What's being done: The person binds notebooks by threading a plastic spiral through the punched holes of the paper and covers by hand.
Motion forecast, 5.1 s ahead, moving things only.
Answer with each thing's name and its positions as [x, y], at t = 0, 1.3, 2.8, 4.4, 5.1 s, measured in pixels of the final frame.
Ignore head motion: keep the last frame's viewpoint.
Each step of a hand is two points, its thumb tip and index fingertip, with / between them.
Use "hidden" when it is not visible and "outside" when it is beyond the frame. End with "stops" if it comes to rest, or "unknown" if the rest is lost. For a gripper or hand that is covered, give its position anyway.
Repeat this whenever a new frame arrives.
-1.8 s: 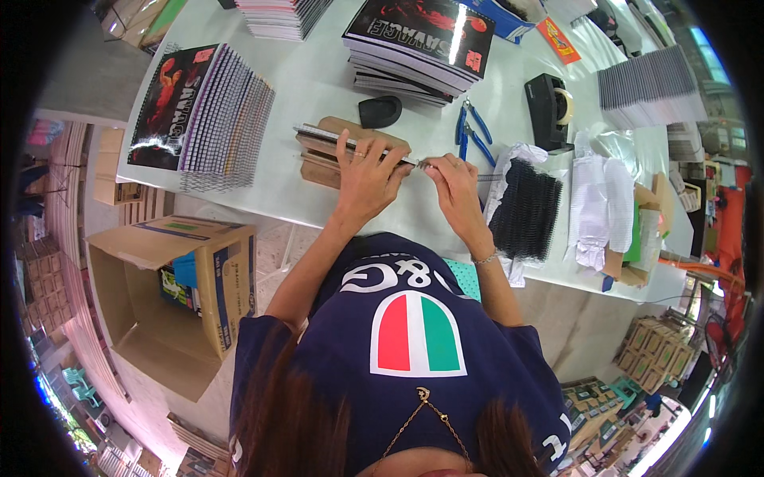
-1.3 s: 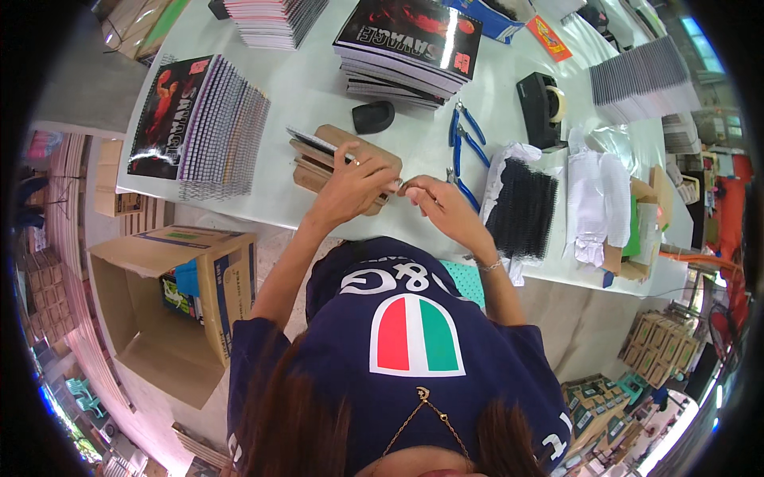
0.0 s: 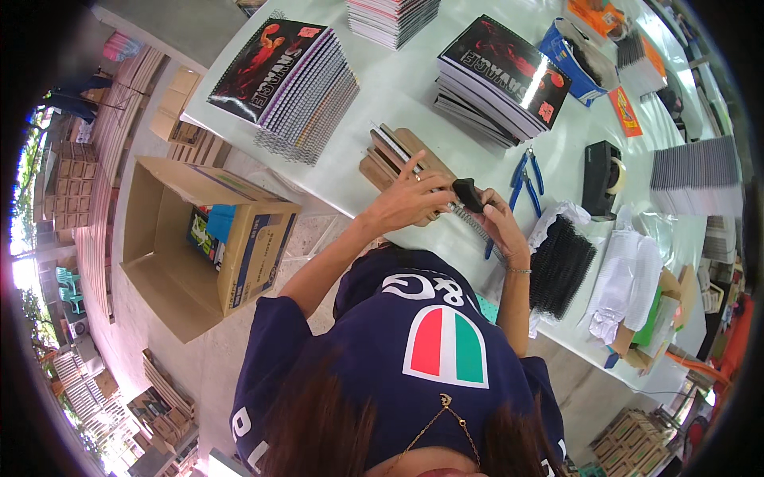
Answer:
black rubber pad: [468, 194] [467, 200] [468, 201] [460, 212] [448, 186]
left hand: [443, 211]/[449, 199] [271, 131]/[246, 121] [276, 120]/[268, 104] [432, 197]/[437, 180] [432, 205]/[446, 157]
right hand: [485, 205]/[482, 205] [476, 210]/[477, 201] [475, 212]/[476, 206] [472, 239]/[482, 228] [460, 223]/[468, 210]

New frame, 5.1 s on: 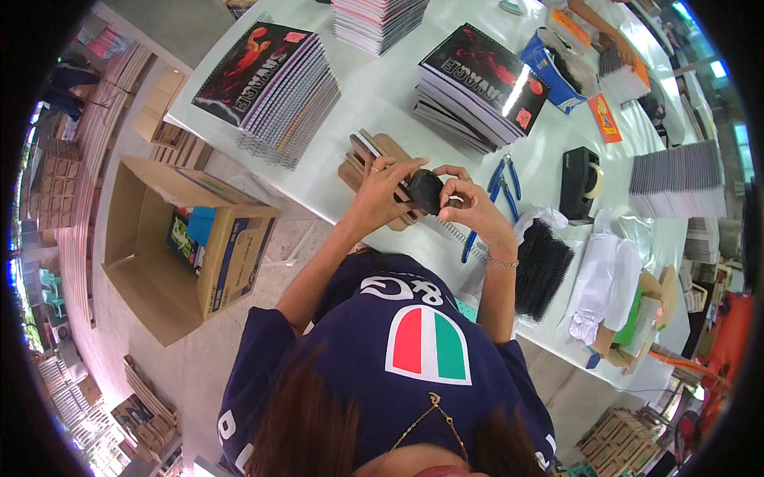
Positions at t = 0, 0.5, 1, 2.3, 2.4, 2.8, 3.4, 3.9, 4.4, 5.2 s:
black SAVAGE notebook: [384, 165] [390, 169] [393, 169] [394, 169] [391, 170] [393, 174] [397, 167] [401, 164] [404, 165] [413, 184]
black plastic spiral coil: [446, 227] [437, 217] [430, 203] [425, 198] [422, 195] [418, 196] [412, 178] [414, 174] [415, 171] [423, 182]
black rubber pad: [426, 191] [423, 189] [421, 158] [414, 149] [408, 152] [387, 162] [400, 137] [415, 141] [402, 140] [421, 140]
brown slotted notebook stand: [380, 180] [380, 180] [380, 180] [380, 180] [380, 180] [380, 180] [380, 180] [380, 180] [380, 180] [404, 191]
left hand: [411, 210]/[425, 163] [406, 195]/[406, 145] [393, 181]/[381, 143] [384, 172]/[376, 145] [386, 173]/[376, 142] [372, 154]/[371, 125] [372, 144]/[377, 123] [376, 140]/[381, 118] [376, 139]/[380, 118] [380, 177]/[378, 164]
right hand: [438, 228]/[446, 215] [437, 202]/[442, 197] [417, 187]/[426, 181] [402, 170]/[411, 167] [411, 162]/[416, 161] [390, 172]/[395, 167] [392, 141]/[402, 142] [406, 137]/[420, 138] [400, 133]/[408, 138] [478, 237]/[500, 232]

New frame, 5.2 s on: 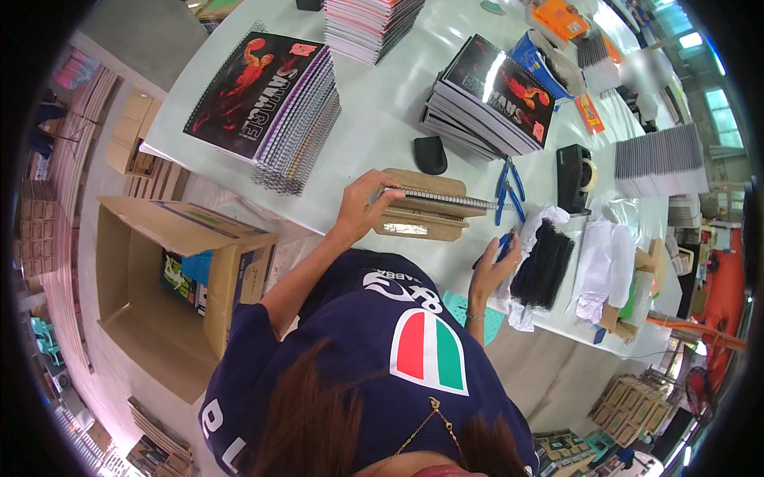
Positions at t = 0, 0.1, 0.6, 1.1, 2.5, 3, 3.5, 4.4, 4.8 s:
black SAVAGE notebook: [432, 200] [432, 199] [434, 197] [435, 196] [198, 20] [255, 90] stops
black SAVAGE notebook: [498, 89] [498, 89] [498, 89] [498, 89] [498, 89] [498, 89] [498, 89] [499, 87] [521, 100]
black plastic spiral coil: [442, 198] [442, 197] [442, 195] [443, 195] [243, 1] [221, 58] [224, 62] [220, 74] [220, 74]
blue-handled pliers: [499, 248] [487, 243] [395, 222] [393, 240] [492, 232] [493, 235] [494, 235] [498, 244] [498, 244]
left hand: [397, 196]/[393, 184] [400, 196]/[397, 181] [392, 193]/[402, 181] [385, 196]/[398, 180] outside [259, 53]/[263, 37] [249, 75]/[253, 47] [242, 71]/[244, 39] [305, 113]/[291, 55]
right hand: [491, 241]/[510, 234] [476, 236]/[499, 223] [390, 231]/[406, 204] [398, 221]/[392, 209] [481, 237]/[495, 226] [484, 239]/[498, 228] [487, 237]/[501, 227] [540, 112]/[533, 111] [545, 126]/[548, 124]

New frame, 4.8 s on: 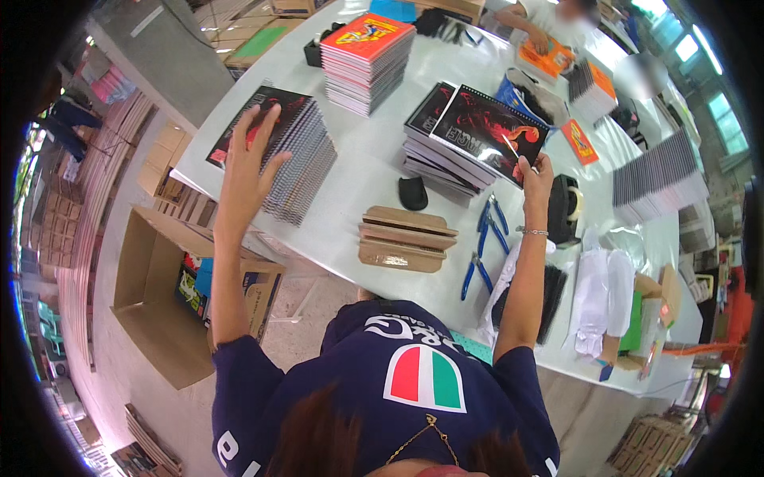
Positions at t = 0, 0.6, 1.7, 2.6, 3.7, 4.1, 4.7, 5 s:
black SAVAGE notebook: [489, 134] [487, 234] [383, 219] [399, 221] [388, 226] stops
black plastic spiral coil: hidden hidden hidden hidden [472, 252] [469, 253] [452, 262] [449, 272]
brown slotted notebook stand: [403, 238] [403, 238] [403, 238] [403, 238] [403, 238] [403, 238] [387, 230] [383, 232]
left hand: [288, 153]/[277, 109] [368, 237]/[359, 203] [365, 227]/[350, 190] [368, 212]/[345, 184] [436, 252]/[435, 241] [430, 254]/[435, 241] [433, 251]/[439, 240] [422, 263]/[433, 256]
right hand: [518, 157]/[523, 155] [504, 246]/[515, 236] [496, 256]/[509, 232] [522, 266]/[533, 255] [455, 253]/[450, 246] [454, 252]/[447, 247] [449, 258]/[448, 258] [435, 218]/[434, 206]

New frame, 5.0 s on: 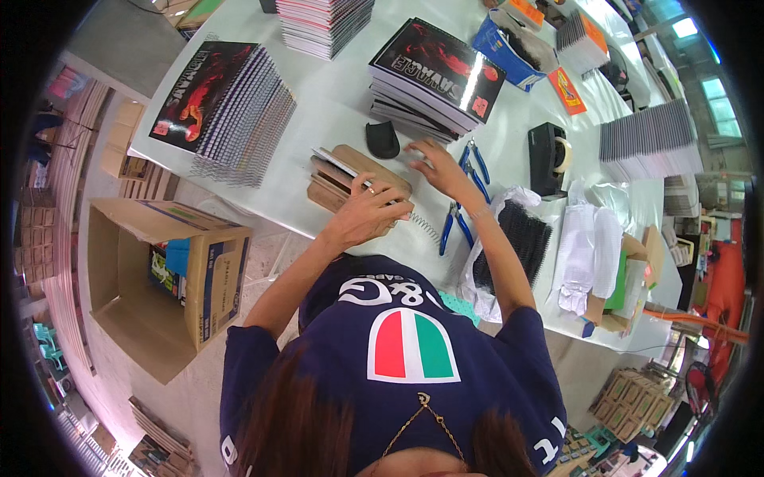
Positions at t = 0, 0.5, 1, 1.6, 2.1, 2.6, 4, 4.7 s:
black plastic spiral coil: [426, 228] [432, 227] [435, 229] [436, 226] [422, 222] [423, 223] [406, 208] [403, 213]
black rubber pad: [382, 140] [422, 166] [435, 184] [432, 201] [417, 200] [403, 190] [373, 185] [365, 188]
left hand: [396, 218]/[407, 210] [403, 218]/[408, 207] [406, 219]/[407, 203] [403, 214]/[394, 192] [388, 209]/[380, 187] [387, 209]/[381, 186] [358, 187]/[343, 157] [353, 185]/[338, 159]
right hand: [409, 167]/[408, 154] [413, 188]/[424, 178] [423, 204]/[432, 187] [448, 209]/[421, 179] [417, 206]/[405, 181] [405, 206]/[402, 176] [384, 199]/[363, 170] [368, 201]/[350, 172]

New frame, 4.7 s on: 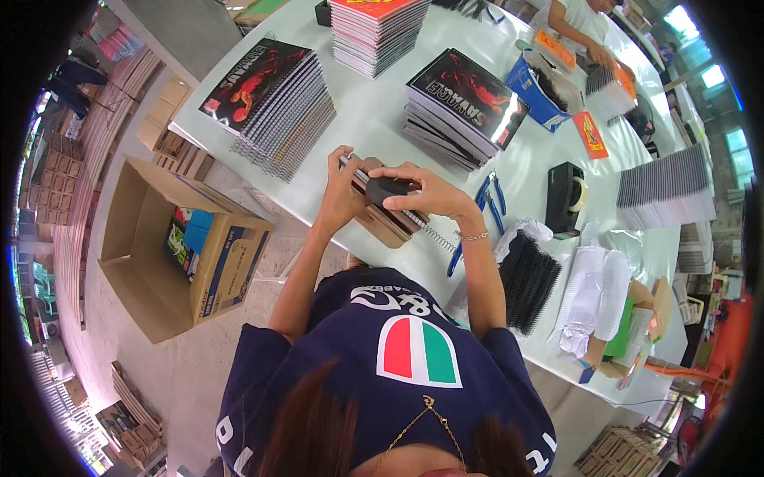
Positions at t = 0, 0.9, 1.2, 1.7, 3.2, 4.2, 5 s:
black SAVAGE notebook: [384, 193] [395, 185] [395, 182] [397, 186] [395, 186] [411, 195] [407, 201]
black plastic spiral coil: [418, 222] [411, 198] [413, 193] [412, 195] [404, 190] [418, 192] [417, 199]
black rubber pad: [386, 190] [407, 173] [420, 166] [409, 166] [395, 149] [419, 175] [419, 175]
blue-handled pliers: [458, 253] [458, 253] [458, 253] [458, 253] [458, 253] [458, 253] [420, 226]
left hand: [376, 192]/[365, 165] [386, 185]/[370, 159] [390, 186]/[373, 159] [390, 187]/[375, 158] [365, 165]/[367, 144] [378, 189]/[368, 178] [372, 198]/[372, 186]
right hand: [387, 204]/[375, 177] [410, 186]/[397, 163] [419, 173]/[407, 151] [404, 177]/[399, 158] [377, 158]/[386, 135] [465, 204]/[472, 194] [401, 237]/[432, 216]

